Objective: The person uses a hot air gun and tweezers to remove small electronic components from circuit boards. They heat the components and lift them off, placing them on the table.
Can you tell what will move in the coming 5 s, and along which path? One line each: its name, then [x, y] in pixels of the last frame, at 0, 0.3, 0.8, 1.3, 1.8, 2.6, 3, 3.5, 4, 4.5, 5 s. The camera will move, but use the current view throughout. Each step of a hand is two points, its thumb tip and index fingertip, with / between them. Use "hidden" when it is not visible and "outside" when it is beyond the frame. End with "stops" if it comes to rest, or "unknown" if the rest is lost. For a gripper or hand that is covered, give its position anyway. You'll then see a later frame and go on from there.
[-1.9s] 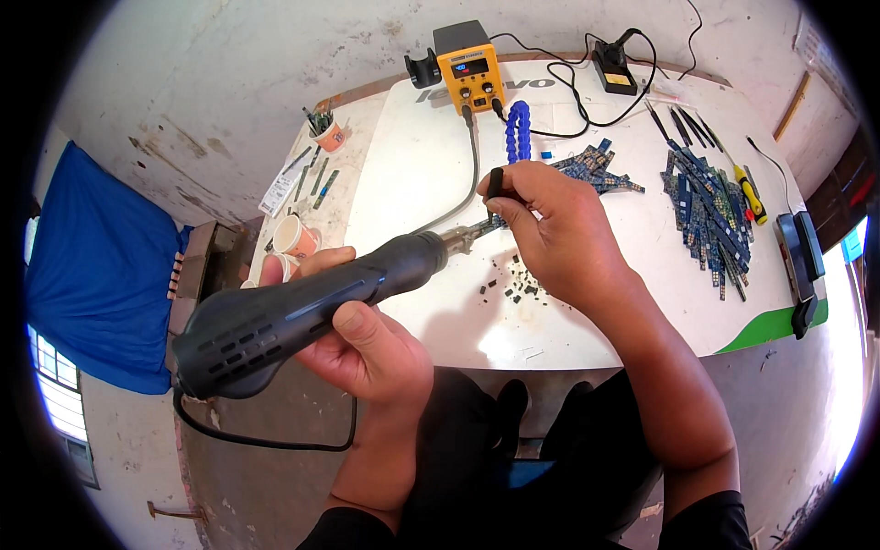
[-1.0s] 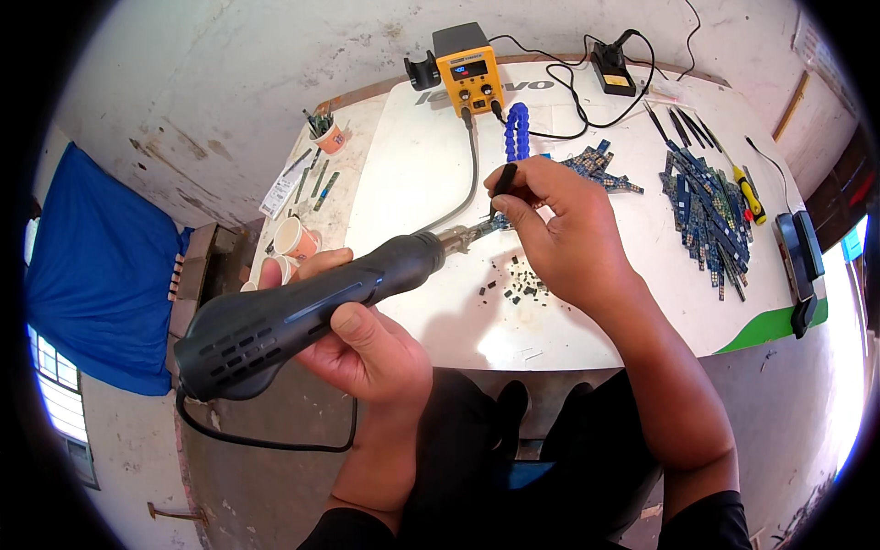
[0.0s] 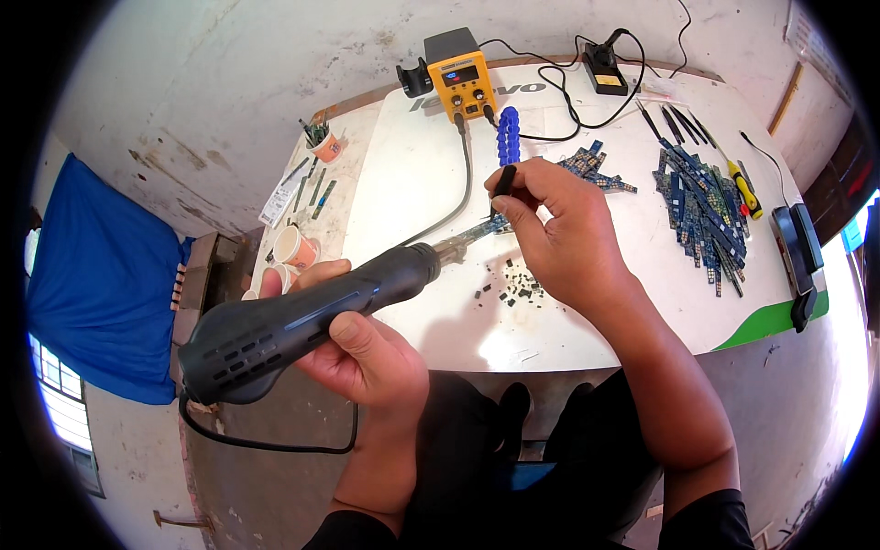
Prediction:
black hot air gun: [319, 308] [320, 309] [319, 304] [323, 294] [325, 299] [330, 288] [334, 283] [334, 288] [334, 284] [331, 280] [326, 279]
black tweezers: [502, 187] [502, 187] [505, 186] [509, 183] [513, 181] [513, 180] [515, 179] stops
left hand: [335, 324]/[265, 275] [335, 323]/[264, 275] [336, 321]/[271, 274] [350, 308]/[296, 256] [349, 311]/[270, 263] [365, 302]/[284, 249] [360, 292]/[283, 239] [371, 300]/[281, 247] [371, 298]/[282, 245] [366, 293]/[279, 243] [352, 291]/[274, 245]
right hand: [505, 203]/[501, 191] [504, 204]/[501, 189] [506, 202]/[503, 187] [511, 199]/[508, 182] [516, 194]/[512, 180] [517, 193]/[513, 179] stops

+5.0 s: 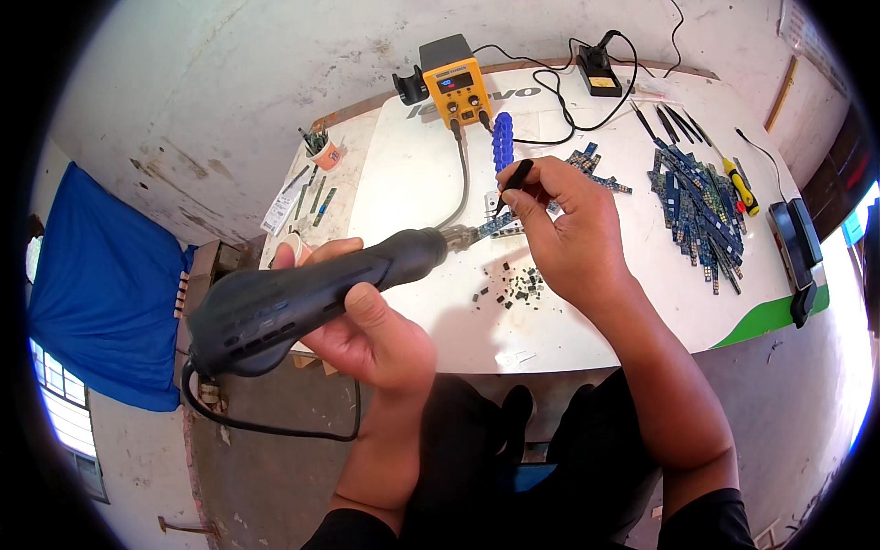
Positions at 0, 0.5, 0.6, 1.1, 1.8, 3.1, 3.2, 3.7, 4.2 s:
black hot air gun: [325, 285] [318, 290] [311, 296] [312, 308] [311, 302] [311, 298] [310, 299] [309, 308] [308, 311]
black tweezers: [513, 183] [511, 184] [510, 185] [492, 196] [472, 204] [475, 197] [479, 194] [515, 199] [521, 190]
left hand: [348, 296]/[274, 253] [338, 301]/[268, 262] [333, 307]/[269, 267] [327, 321]/[258, 278] [321, 312]/[258, 275] [321, 309]/[263, 271] [319, 311]/[262, 272] [321, 320]/[259, 285] [317, 321]/[256, 283]
right hand: [513, 198]/[511, 185] [514, 198]/[508, 184] [513, 200]/[509, 185] [493, 211]/[490, 198] [482, 215]/[475, 204] [482, 210]/[479, 201] [483, 209]/[481, 199] [518, 217]/[516, 201] [525, 206]/[519, 193]

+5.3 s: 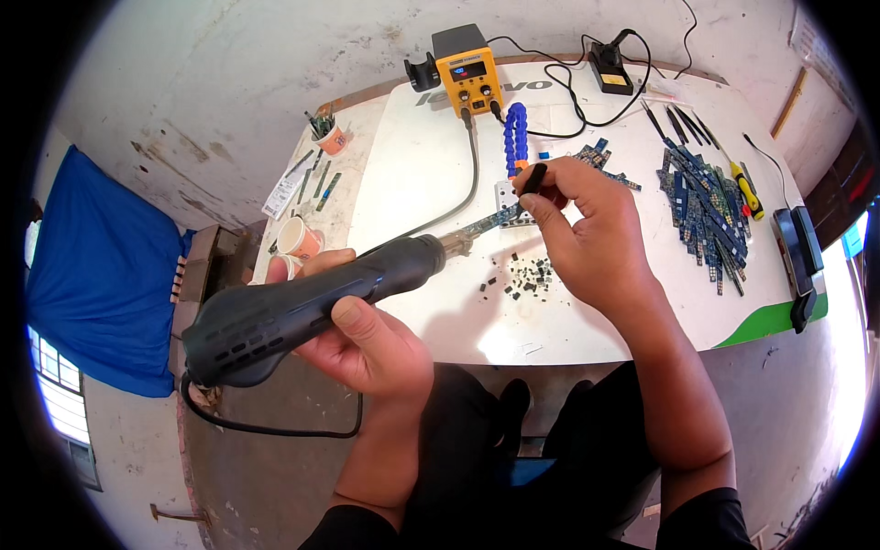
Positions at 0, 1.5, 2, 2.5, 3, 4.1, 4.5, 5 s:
black hot air gun: [322, 294] [323, 296] [320, 295] [319, 295] [322, 293] [337, 270] [339, 270] [334, 260]
black tweezers: [531, 186] [498, 208] [500, 206] [499, 206] [515, 203] [525, 189] stops
left hand: [336, 304]/[267, 265] [339, 310]/[273, 260] [334, 302]/[263, 266] [333, 302]/[263, 265] [339, 303]/[270, 264] [364, 281]/[294, 231] [371, 281]/[291, 232] [369, 267]/[286, 224]
right hand: [533, 200]/[529, 187] [504, 220]/[500, 208] [505, 221]/[501, 206] [501, 219]/[500, 207] [519, 216]/[514, 202] [528, 205]/[523, 189] stops

